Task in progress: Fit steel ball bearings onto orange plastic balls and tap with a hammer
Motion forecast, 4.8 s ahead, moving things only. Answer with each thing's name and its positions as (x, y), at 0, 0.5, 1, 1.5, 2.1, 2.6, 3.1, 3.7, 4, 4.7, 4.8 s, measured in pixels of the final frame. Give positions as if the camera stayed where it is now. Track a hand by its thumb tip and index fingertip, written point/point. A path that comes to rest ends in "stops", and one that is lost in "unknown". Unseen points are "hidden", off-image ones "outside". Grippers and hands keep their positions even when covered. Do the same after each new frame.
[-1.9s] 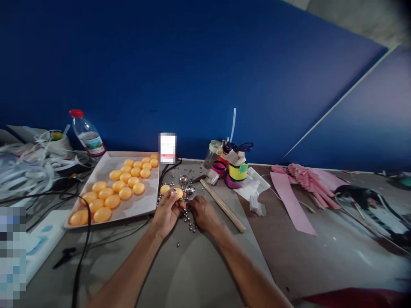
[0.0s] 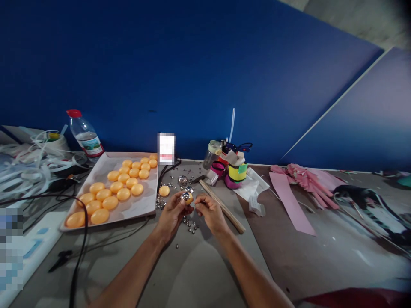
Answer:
orange plastic ball with steel beads: (187, 198) (188, 200) (189, 201) (182, 195) (184, 196) (186, 198) (188, 200) (188, 202) (180, 195) stops
left hand: (187, 201)/(185, 193) (190, 203)/(189, 195) (192, 205)/(189, 196) (182, 198)/(181, 191) (183, 198)/(181, 192) (184, 199)/(184, 191) (189, 203)/(189, 193) (192, 206)/(189, 196) (181, 196)/(179, 188) stops
right hand: (195, 205)/(196, 204) (195, 204)/(195, 203) (194, 204)/(197, 204) (191, 217)/(186, 214) (196, 209)/(193, 209) (197, 204)/(195, 203) (194, 207)/(194, 207) (195, 205)/(196, 206) (198, 204)/(195, 204) (199, 205)/(196, 204) (200, 203)/(200, 203)

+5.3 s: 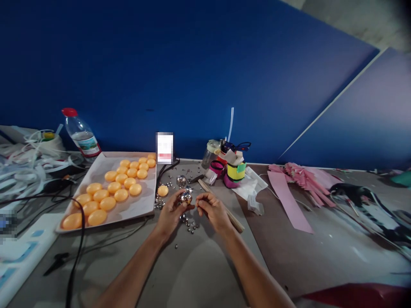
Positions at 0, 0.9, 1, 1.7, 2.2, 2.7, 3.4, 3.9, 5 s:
wooden-handled hammer: (218, 201) (218, 201) (218, 201) (218, 201) (218, 201) (218, 201) (218, 201) (218, 201) (212, 189)
left hand: (188, 202)/(186, 191) (190, 205)/(189, 194) (190, 206)/(189, 194) (183, 198)/(179, 189) (182, 198)/(179, 189) (182, 197)/(179, 189) (188, 202)/(185, 192) (189, 204)/(186, 193) (181, 199)/(178, 188)
right hand: (198, 202)/(198, 201) (195, 205)/(196, 204) (195, 205)/(196, 205) (191, 210)/(185, 209) (188, 208)/(187, 210) (190, 207)/(188, 211) (194, 205)/(194, 204) (193, 203)/(193, 205) (218, 195)/(214, 193)

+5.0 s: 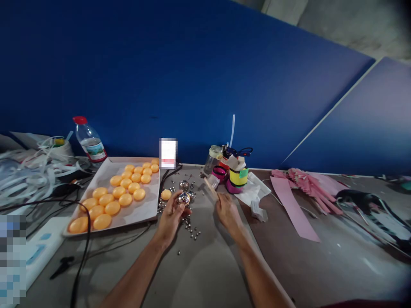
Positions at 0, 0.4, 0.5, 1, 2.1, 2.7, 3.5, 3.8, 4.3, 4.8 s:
orange plastic ball with steel beads: (184, 198) (178, 199) (178, 198) (170, 195) (173, 195) (178, 198) (178, 198) (178, 198) (183, 200) (190, 204)
wooden-handled hammer: (215, 194) (202, 207) (207, 205) (202, 206) (213, 193) (215, 206) (219, 210) stops
left hand: (184, 204)/(181, 192) (181, 201)/(178, 192) (181, 201)/(177, 191) (173, 197)/(169, 190) (175, 198)/(172, 192) (176, 198)/(177, 195) (176, 198)/(177, 195) (178, 199)/(178, 195) (182, 201)/(181, 192) (190, 206)/(189, 198)
right hand: (220, 201)/(216, 198) (208, 208)/(206, 214) (209, 207)/(207, 212) (207, 208)/(206, 214) (215, 199)/(211, 201) (213, 204)/(211, 203) (192, 216)/(186, 215) (196, 212)/(192, 215) (199, 207)/(196, 207) (198, 209)/(197, 209)

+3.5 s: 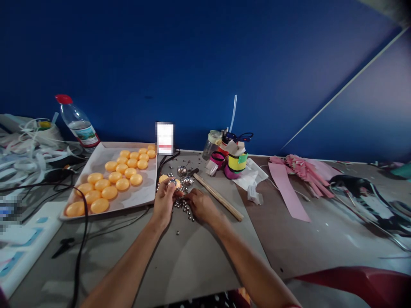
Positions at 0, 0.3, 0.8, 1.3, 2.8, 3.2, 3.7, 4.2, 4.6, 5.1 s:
orange plastic ball with steel beads: (175, 183) (175, 183) (180, 186) (187, 188) (180, 185) (180, 184) (181, 185) (183, 185) (184, 187) (187, 188)
left hand: (173, 183)/(174, 180) (175, 184)/(175, 180) (180, 186)/(178, 177) (187, 191)/(187, 183) (181, 186)/(179, 179) (180, 186)/(178, 179) (181, 186)/(178, 177) (182, 187)/(180, 178) (183, 188)/(181, 180) (188, 191)/(187, 184)
right hand: (189, 200)/(184, 200) (193, 197)/(189, 199) (196, 191)/(193, 191) (195, 194)/(195, 194) (187, 202)/(183, 204) (195, 199)/(191, 201) (194, 196)/(193, 197) (199, 190)/(199, 190) (197, 192)/(197, 191) (194, 194)/(193, 195)

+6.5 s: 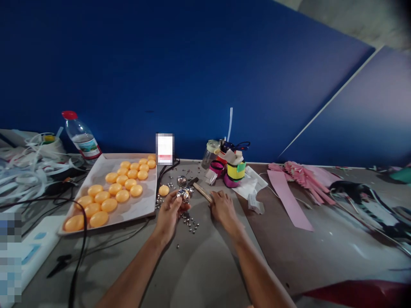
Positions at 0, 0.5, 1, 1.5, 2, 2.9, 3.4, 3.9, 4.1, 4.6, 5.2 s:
orange plastic ball with steel beads: (184, 196) (177, 195) (174, 193) (173, 194) (173, 192) (175, 194) (180, 196) (185, 198) (186, 198) (188, 201) (189, 201)
wooden-handled hammer: (215, 203) (214, 189) (207, 198) (203, 199) (215, 193) (217, 202) stops
left hand: (182, 197)/(182, 193) (176, 194)/(177, 192) (171, 192)/(173, 192) (175, 193)/(175, 191) (175, 194)/(174, 191) (177, 195)/(176, 192) (180, 198)/(179, 194) (186, 200)/(183, 194) (187, 200)/(184, 195) (189, 202)/(187, 196) (192, 204)/(189, 197)
right hand: (214, 202)/(211, 196) (216, 193)/(211, 194) (210, 200)/(205, 202) (208, 200)/(204, 202) (213, 193)/(213, 192) (197, 217)/(191, 219) (198, 213)/(195, 213) (200, 201)/(199, 201) (202, 200)/(200, 199) (198, 202)/(197, 201) (195, 207)/(195, 206)

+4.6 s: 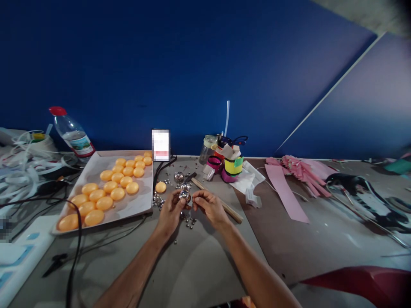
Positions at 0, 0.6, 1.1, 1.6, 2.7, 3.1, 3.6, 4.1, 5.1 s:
orange plastic ball with steel beads: (185, 197) (185, 197) (186, 198) (180, 193) (169, 188) (166, 188) (168, 188) (168, 188) (172, 189)
wooden-handled hammer: (214, 198) (214, 198) (214, 198) (213, 197) (203, 192) (197, 197) (201, 195) (203, 192) (213, 195)
left hand: (186, 198)/(184, 192) (188, 200)/(185, 193) (189, 201)/(185, 193) (180, 196)/(180, 190) (171, 191)/(167, 183) (171, 192)/(165, 182) (174, 192)/(166, 182) (172, 192)/(166, 183) (172, 193)/(171, 181)
right hand: (195, 198)/(194, 197) (192, 203)/(192, 202) (191, 201)/(194, 201) (211, 196)/(211, 185) (206, 195)/(202, 197) (204, 197)/(199, 199) (204, 197)/(198, 198) (206, 193)/(201, 194) (204, 199)/(199, 196)

